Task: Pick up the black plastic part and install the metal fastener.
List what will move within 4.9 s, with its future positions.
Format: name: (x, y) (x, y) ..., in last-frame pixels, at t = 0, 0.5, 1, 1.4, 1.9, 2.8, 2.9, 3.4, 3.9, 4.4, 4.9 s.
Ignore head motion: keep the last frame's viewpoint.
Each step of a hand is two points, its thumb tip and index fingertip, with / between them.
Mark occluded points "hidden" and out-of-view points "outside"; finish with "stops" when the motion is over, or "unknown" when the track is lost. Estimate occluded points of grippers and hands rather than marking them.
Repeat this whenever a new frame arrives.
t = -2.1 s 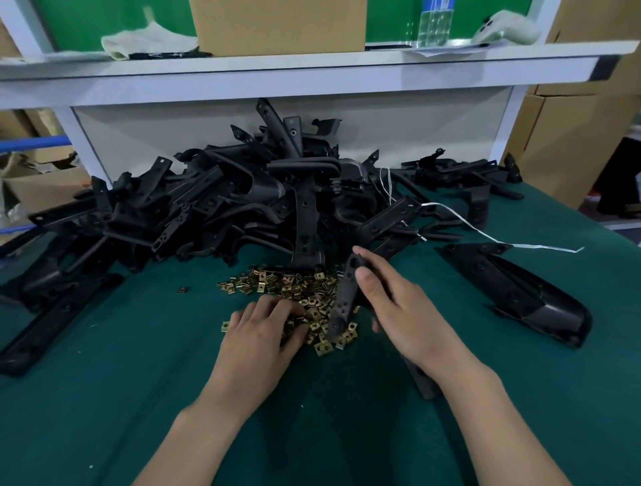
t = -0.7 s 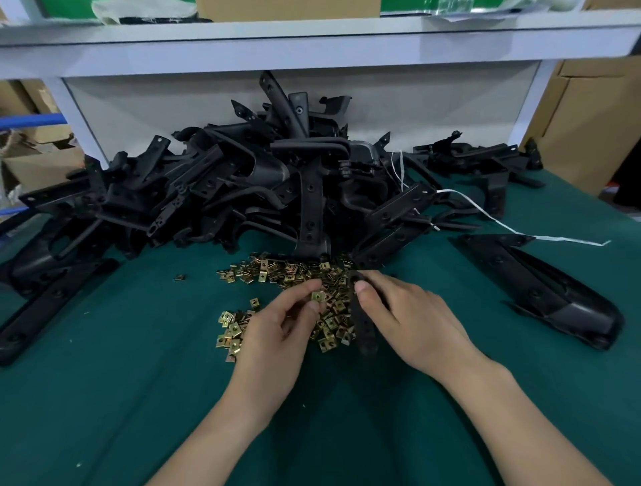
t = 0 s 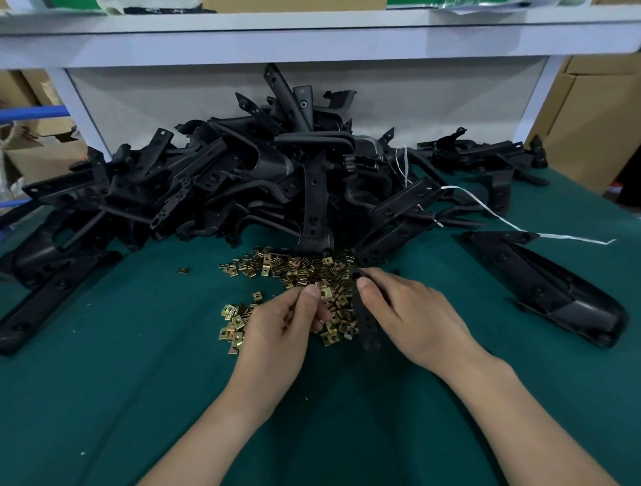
black plastic bracket: (363, 305) (362, 307) (357, 314) (354, 315) (354, 315) (354, 314) (353, 315) (351, 316) (351, 318) (350, 321) (348, 323)
brass clip fastener: (325, 293) (340, 302) (340, 303) (338, 303) (338, 304) (339, 301) (339, 302) (338, 303) (340, 305) (339, 308) (340, 310)
left hand: (312, 286)/(329, 319) (334, 295)/(349, 318) (330, 292)/(345, 319) (330, 292)/(343, 320) (331, 293)/(342, 321) (331, 291)/(345, 319) (330, 297)/(343, 318) (329, 300)/(341, 321) (331, 302)/(343, 325) (332, 304)/(342, 326) (332, 306)/(346, 332)
right hand: (362, 278)/(351, 279) (376, 271)/(351, 272) (366, 279)/(352, 295) (362, 278)/(364, 302) (361, 278)/(365, 304) (364, 279)/(361, 307) (363, 277)/(359, 307) (360, 286)/(348, 292) (362, 280)/(344, 294) (361, 278)/(343, 297) (356, 281)/(335, 299)

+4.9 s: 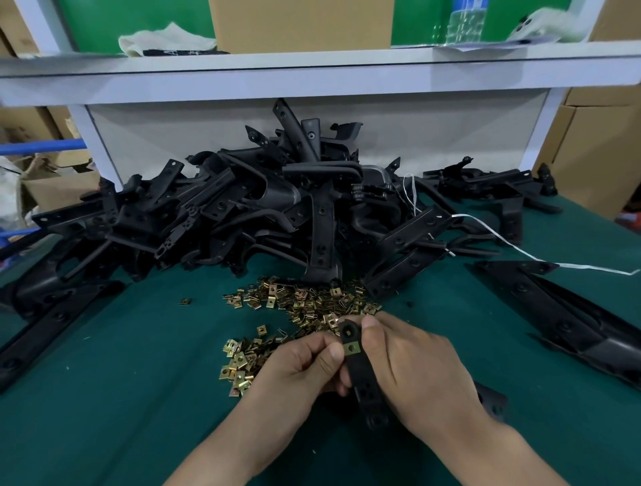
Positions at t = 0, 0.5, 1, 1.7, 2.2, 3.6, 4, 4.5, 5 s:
black plastic bracket: (360, 363) (359, 359) (354, 353) (367, 349) (366, 351) (372, 343) (375, 340) (378, 336) (379, 335)
brass clip fastener: (352, 349) (353, 346) (349, 338) (362, 336) (361, 338) (365, 328) (368, 324) (371, 321) (371, 319)
left hand: (343, 344)/(358, 373) (346, 337)/(360, 363) (342, 332)/(358, 355) (313, 340)/(308, 316) (306, 339)/(303, 334) (354, 350)/(356, 341) (352, 344)/(373, 333) (355, 352)/(363, 331) (353, 351)/(366, 335)
right hand: (368, 317)/(345, 334) (365, 320)/(343, 318) (367, 313)/(334, 299) (391, 318)/(364, 311) (381, 317)/(364, 323) (382, 307)/(389, 344) (381, 303)/(392, 344) (387, 298)/(397, 343) (388, 297)/(399, 343)

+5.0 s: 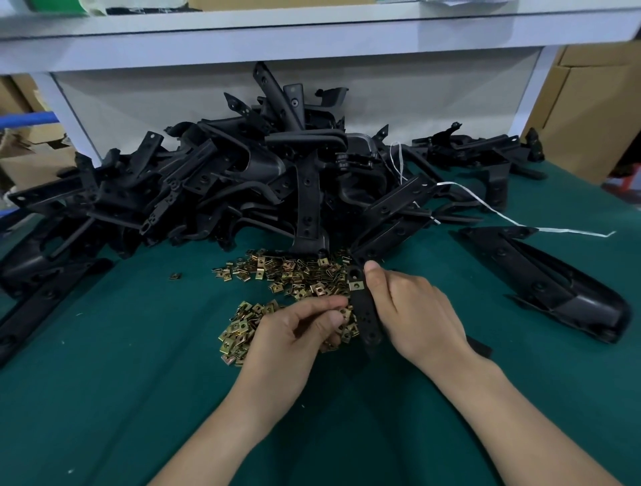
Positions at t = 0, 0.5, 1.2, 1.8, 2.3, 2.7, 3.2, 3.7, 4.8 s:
brass clip fastener: (344, 314) (328, 299) (347, 316) (353, 323) (350, 327) stops
left hand: (337, 315)/(350, 301) (321, 296)/(334, 315) (344, 324)/(346, 310) (342, 322)/(356, 313) (341, 329)/(360, 322) (342, 330)/(364, 330) (344, 329)/(364, 336) (345, 328)/(363, 338) (344, 329)/(359, 340)
right hand: (371, 264)/(382, 307) (371, 264)/(384, 308) (368, 266)/(363, 304) (371, 268)/(375, 298) (368, 266)/(370, 294) (366, 267)/(366, 294) (364, 269)/(368, 303) (363, 268)/(366, 299) (359, 270)/(372, 313)

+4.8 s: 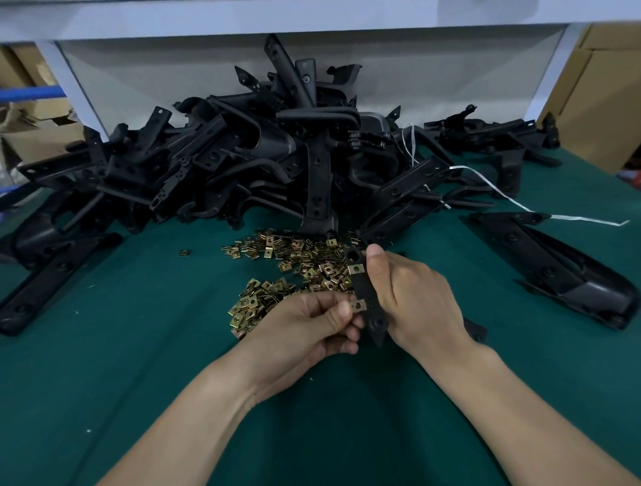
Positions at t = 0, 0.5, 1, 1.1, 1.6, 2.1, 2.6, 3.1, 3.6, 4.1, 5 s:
black plastic bracket: (364, 286) (364, 286) (363, 287) (362, 287) (361, 290) (362, 287) (366, 289) (362, 295) (391, 264) (368, 265) (364, 269)
brass clip fastener: (358, 306) (359, 307) (359, 307) (359, 306) (358, 310) (358, 307) (361, 310) (362, 314) (373, 299) (337, 267) (341, 268)
left hand: (354, 306)/(369, 317) (354, 306)/(369, 317) (353, 306)/(369, 320) (354, 306)/(368, 319) (358, 309)/(361, 329) (352, 308)/(366, 320) (356, 310)/(365, 326) (358, 313)/(363, 330) (367, 294)/(376, 306) (364, 283)/(352, 245) (359, 286)/(355, 256)
right hand: (371, 248)/(382, 292) (373, 250)/(383, 292) (371, 252)/(380, 294) (369, 252)/(377, 296) (369, 252)/(379, 297) (369, 250)/(371, 295) (373, 250)/(374, 284) (367, 257)/(364, 257) (370, 247)/(384, 241) (385, 243)/(380, 260) (388, 250)/(381, 263)

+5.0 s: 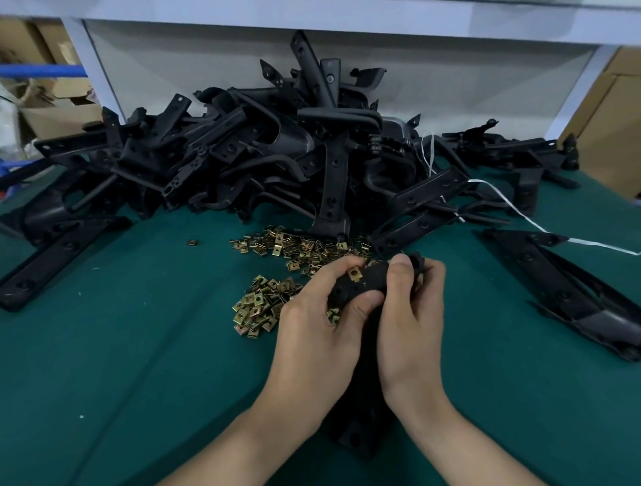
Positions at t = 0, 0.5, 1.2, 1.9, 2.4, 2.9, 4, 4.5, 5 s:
black plastic bracket: (379, 277) (372, 290) (372, 315) (385, 291) (386, 287) (384, 296) (398, 270) (400, 270) (413, 291)
brass clip fastener: (355, 274) hidden hidden (371, 305) (368, 300) (370, 312) (372, 266) (373, 266) (384, 279)
left hand: (371, 294)/(370, 262) (357, 287)/(371, 313) (365, 327)/(359, 344) (366, 299)/(382, 312) (363, 297)/(375, 312) (366, 307)/(372, 323) (383, 287)/(371, 243) (382, 294)/(378, 250) (399, 304)/(394, 243)
right hand: (406, 259)/(396, 272) (372, 258)/(369, 276) (363, 287)/(370, 301) (388, 259)/(387, 273) (388, 257)/(387, 274) (383, 264)/(383, 280) (426, 249)/(414, 254) (432, 250)/(423, 258) (460, 269)/(451, 250)

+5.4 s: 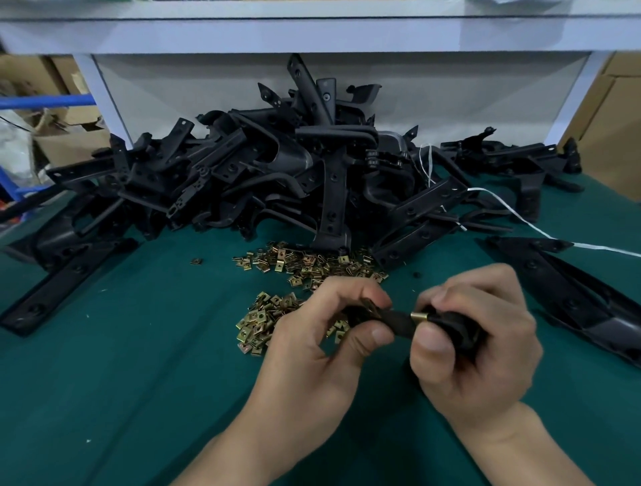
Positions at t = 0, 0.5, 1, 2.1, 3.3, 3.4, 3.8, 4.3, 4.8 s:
black plastic bracket: (402, 322) (391, 306) (452, 256) (409, 290) (391, 296) (389, 296) (388, 299) (390, 288) (387, 286)
brass clip fastener: (419, 317) (395, 285) hidden (418, 267) hidden hidden hidden hidden hidden
brass clip fastener: (372, 308) (367, 298) hidden hidden (371, 302) (370, 302) (373, 305) (367, 291) (362, 287)
left hand: (390, 324)/(388, 302) (369, 297)/(381, 319) (283, 256)/(302, 263) (361, 312)/(369, 278) (363, 292)/(377, 307) (363, 292)/(375, 311) (364, 297)/(377, 309) (388, 307)/(375, 267) (387, 305)/(381, 271)
right hand: (435, 314)/(432, 289) (404, 267)/(401, 273) (473, 224)/(469, 243) (428, 249)/(422, 260) (402, 258)/(402, 272) (398, 260)/(402, 274) (395, 263)/(401, 277) (406, 257)/(407, 277) (407, 258)/(407, 275)

